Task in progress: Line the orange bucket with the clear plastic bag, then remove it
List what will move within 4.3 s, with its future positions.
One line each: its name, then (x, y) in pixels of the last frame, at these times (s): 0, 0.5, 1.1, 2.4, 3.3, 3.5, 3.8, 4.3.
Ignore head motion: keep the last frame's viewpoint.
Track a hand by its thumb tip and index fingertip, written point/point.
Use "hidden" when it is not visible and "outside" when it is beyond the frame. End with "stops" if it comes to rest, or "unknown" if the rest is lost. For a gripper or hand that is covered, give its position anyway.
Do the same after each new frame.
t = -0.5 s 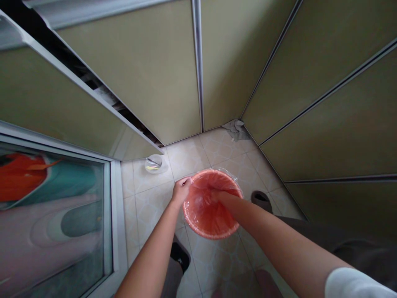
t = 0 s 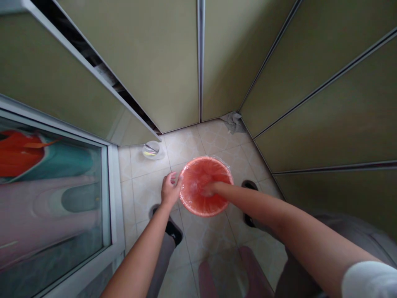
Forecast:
clear plastic bag: (205, 185) (205, 188) outside (206, 186) (205, 195) (203, 201) (218, 233) hidden
left hand: (182, 177)/(178, 173) (184, 191)/(182, 190) outside/(81, 286) (183, 199)/(182, 196) (179, 189)/(177, 195) (172, 188)/(172, 190) (139, 212)/(152, 197) unknown

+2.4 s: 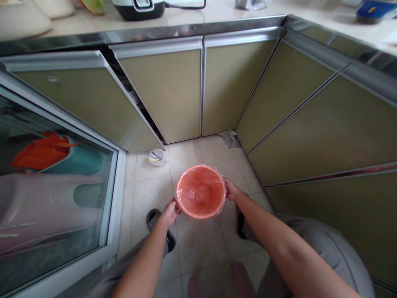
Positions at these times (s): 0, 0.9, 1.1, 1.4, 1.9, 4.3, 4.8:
clear plastic bag: (201, 191) (199, 194) (196, 197) (201, 203) hidden (203, 236) (203, 236)
left hand: (180, 202)/(179, 199) (177, 187)/(175, 193) (172, 184)/(172, 186) (152, 184)/(160, 179) unknown
right hand: (219, 179)/(219, 183) (212, 172)/(213, 174) (216, 168)/(215, 170) (233, 166)/(232, 164) unknown

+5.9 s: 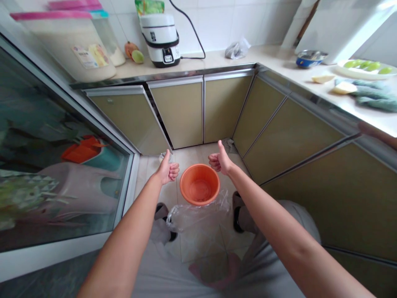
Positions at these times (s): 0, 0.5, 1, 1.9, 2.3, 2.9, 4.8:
clear plastic bag: (198, 215) (198, 214) (200, 224) hidden (189, 171) (206, 187) (195, 174)
left hand: (168, 145)/(172, 161) (175, 222)/(174, 215) (175, 226)/(174, 221) unknown
right hand: (217, 137)/(214, 154) (217, 195)/(221, 195) (218, 203)/(223, 203) unknown

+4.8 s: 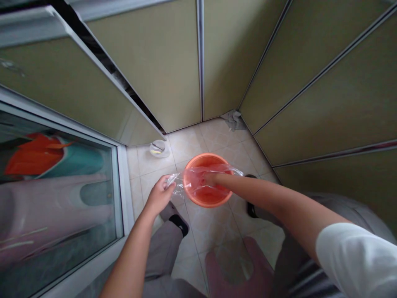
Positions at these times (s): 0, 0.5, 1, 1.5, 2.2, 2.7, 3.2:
clear plastic bag: (203, 180) (204, 189) (206, 189) (207, 186) (207, 177) stops
left hand: (178, 184)/(175, 178) (176, 191)/(176, 191) (177, 194)/(168, 182) (188, 196)/(190, 187) (184, 172)/(182, 166) (184, 165)/(189, 170) (190, 190)/(188, 181)

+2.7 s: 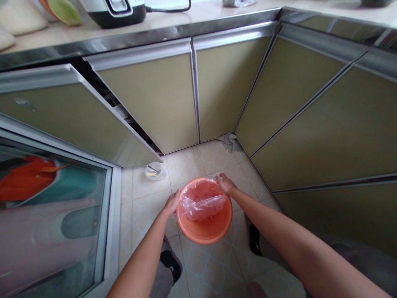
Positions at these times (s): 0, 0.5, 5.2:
clear plastic bag: (202, 201) (203, 205) (207, 210)
left hand: (179, 190)/(184, 195) (184, 220)/(182, 209) (184, 214)/(182, 199)
right hand: (217, 177)/(218, 178) (228, 192)/(224, 188) unknown

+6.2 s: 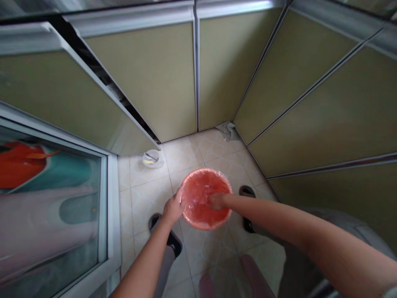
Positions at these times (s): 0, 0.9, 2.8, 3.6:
clear plastic bag: (205, 198) (214, 226) (204, 199) (221, 239)
left hand: (183, 199)/(182, 184) (200, 273)/(198, 247) (170, 210)/(172, 213) (166, 266)/(170, 250)
right hand: (209, 207)/(211, 207) (264, 264)/(249, 239) (235, 185)/(238, 189) (296, 229)/(287, 225)

